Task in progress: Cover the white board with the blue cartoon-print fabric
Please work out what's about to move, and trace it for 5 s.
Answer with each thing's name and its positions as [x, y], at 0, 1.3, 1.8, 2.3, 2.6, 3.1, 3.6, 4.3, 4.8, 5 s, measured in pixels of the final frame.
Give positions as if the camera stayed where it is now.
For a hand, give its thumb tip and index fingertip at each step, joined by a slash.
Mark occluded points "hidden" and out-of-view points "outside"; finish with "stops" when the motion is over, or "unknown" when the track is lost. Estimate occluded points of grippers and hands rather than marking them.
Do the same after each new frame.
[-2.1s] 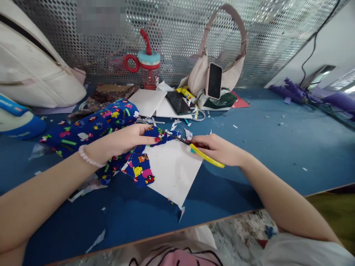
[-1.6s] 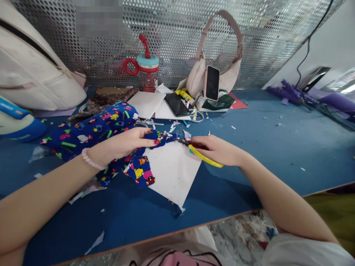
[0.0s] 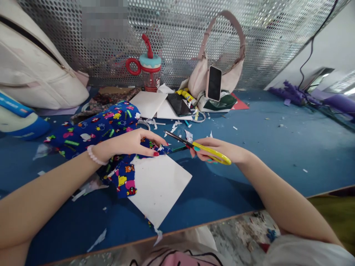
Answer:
scissors with yellow and red handles: [199, 146] [203, 156] [202, 156] [201, 156] [197, 155] [195, 154] [194, 155] [193, 156] [194, 155] [196, 153]
white board partly covered with fabric: [157, 185] [165, 182] [171, 179] [172, 178] [172, 180] [172, 181] [172, 182] [172, 184] [172, 184] [172, 181]
left hand: [157, 154]/[166, 147] [159, 154]/[172, 142] [157, 153]/[168, 146] [159, 154]/[170, 143] [159, 155]/[171, 144] [159, 156]/[171, 145] [160, 157]/[173, 148] [160, 158]/[173, 147] [161, 158]/[174, 145] [162, 156]/[175, 140]
right hand: [193, 149]/[195, 158] [197, 161]/[200, 166] [197, 162]/[205, 164] [195, 161]/[204, 164] [191, 161]/[198, 165] [188, 159]/[194, 164] [186, 159]/[192, 164] [185, 160]/[198, 165] [187, 159]/[195, 165] [190, 158]/[198, 164]

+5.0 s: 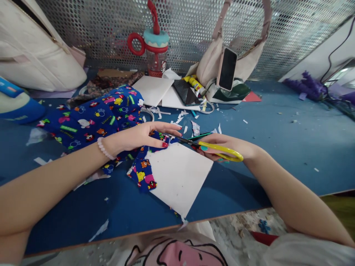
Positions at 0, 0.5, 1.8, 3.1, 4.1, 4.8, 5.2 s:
white board partly covered with fabric: [177, 174] [172, 174] [176, 175] [171, 179] [176, 187] [179, 185] [182, 182]
small blue fabric scrap: hidden [176, 133] [174, 129] [175, 135] [177, 138] [175, 141] [178, 145]
left hand: [167, 147]/[181, 130] [171, 141]/[176, 129] [177, 137]/[173, 145] [176, 141]/[172, 146] [179, 145]/[176, 151] [180, 149]/[177, 148] [181, 153]/[180, 153]
right hand: [200, 152]/[206, 157] [202, 145]/[203, 153] [201, 153]/[198, 163] [197, 151]/[195, 161] [193, 146]/[199, 165] [191, 149]/[198, 166] [193, 158]/[200, 165]

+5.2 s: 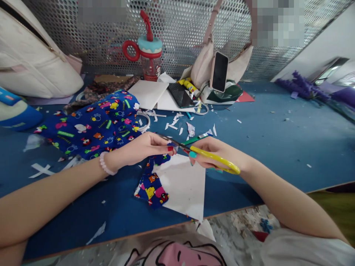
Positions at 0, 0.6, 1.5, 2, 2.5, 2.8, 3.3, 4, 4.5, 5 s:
scissors with yellow and red handles: [199, 153] [199, 149] [199, 151] [201, 156] [203, 150] [205, 133] stops
small blue fabric scrap: [172, 146] [172, 139] [172, 140] [174, 143] [172, 139] [158, 128] [170, 134] [169, 153] stops
left hand: [176, 154]/[175, 154] [177, 145]/[172, 143] [176, 146]/[172, 148] [179, 149]/[172, 153] [175, 144]/[170, 148] [159, 125]/[158, 127] [167, 133]/[169, 135] [163, 149]/[168, 153] [163, 155]/[167, 159] [164, 156]/[167, 161]
right hand: [186, 158]/[194, 165] [189, 153]/[195, 164] [189, 150]/[196, 167] [197, 158]/[192, 169] [194, 148]/[200, 164] [200, 136]/[213, 139] [194, 133]/[189, 131] [178, 148]/[174, 153] [175, 149]/[172, 157] [175, 150]/[173, 157]

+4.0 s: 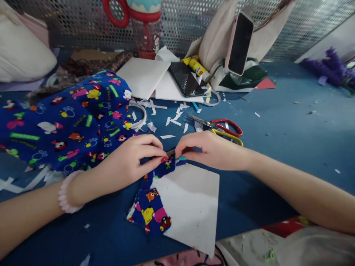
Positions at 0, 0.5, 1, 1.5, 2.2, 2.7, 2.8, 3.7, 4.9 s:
green craft knife: [173, 151] [173, 151] [173, 151] [173, 151] [173, 151] [173, 151] [173, 151] [173, 151] [203, 144]
small blue fabric scrap: [170, 160] [170, 163] [171, 161] [173, 160] [178, 160] [177, 162] [177, 162] [178, 163] [175, 164]
left hand: [163, 155]/[169, 160] [163, 162]/[168, 167] [164, 164]/[168, 169] [162, 166]/[175, 169] [160, 165]/[176, 164] [164, 163]/[176, 164] [166, 163]/[174, 164] [165, 170]/[175, 169] [153, 147]/[162, 156]
right hand: [183, 154]/[177, 161] [178, 155]/[175, 165] [179, 156]/[176, 165] [177, 157]/[175, 162] [189, 160]/[185, 164] [187, 162]/[190, 168] [187, 163]/[190, 168] [189, 164]/[190, 166] [207, 144]/[198, 146]

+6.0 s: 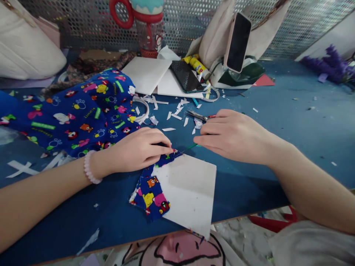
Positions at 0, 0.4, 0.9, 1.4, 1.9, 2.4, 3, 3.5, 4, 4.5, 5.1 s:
right hand: [200, 140]/[200, 145] [200, 141]/[199, 145] [200, 142]/[200, 147] [205, 143]/[204, 152] [205, 142]/[206, 150] [203, 142]/[203, 149] [204, 143]/[203, 151] [204, 142]/[203, 151] [205, 146]/[204, 153] [207, 140]/[206, 147] [207, 141]/[206, 148]

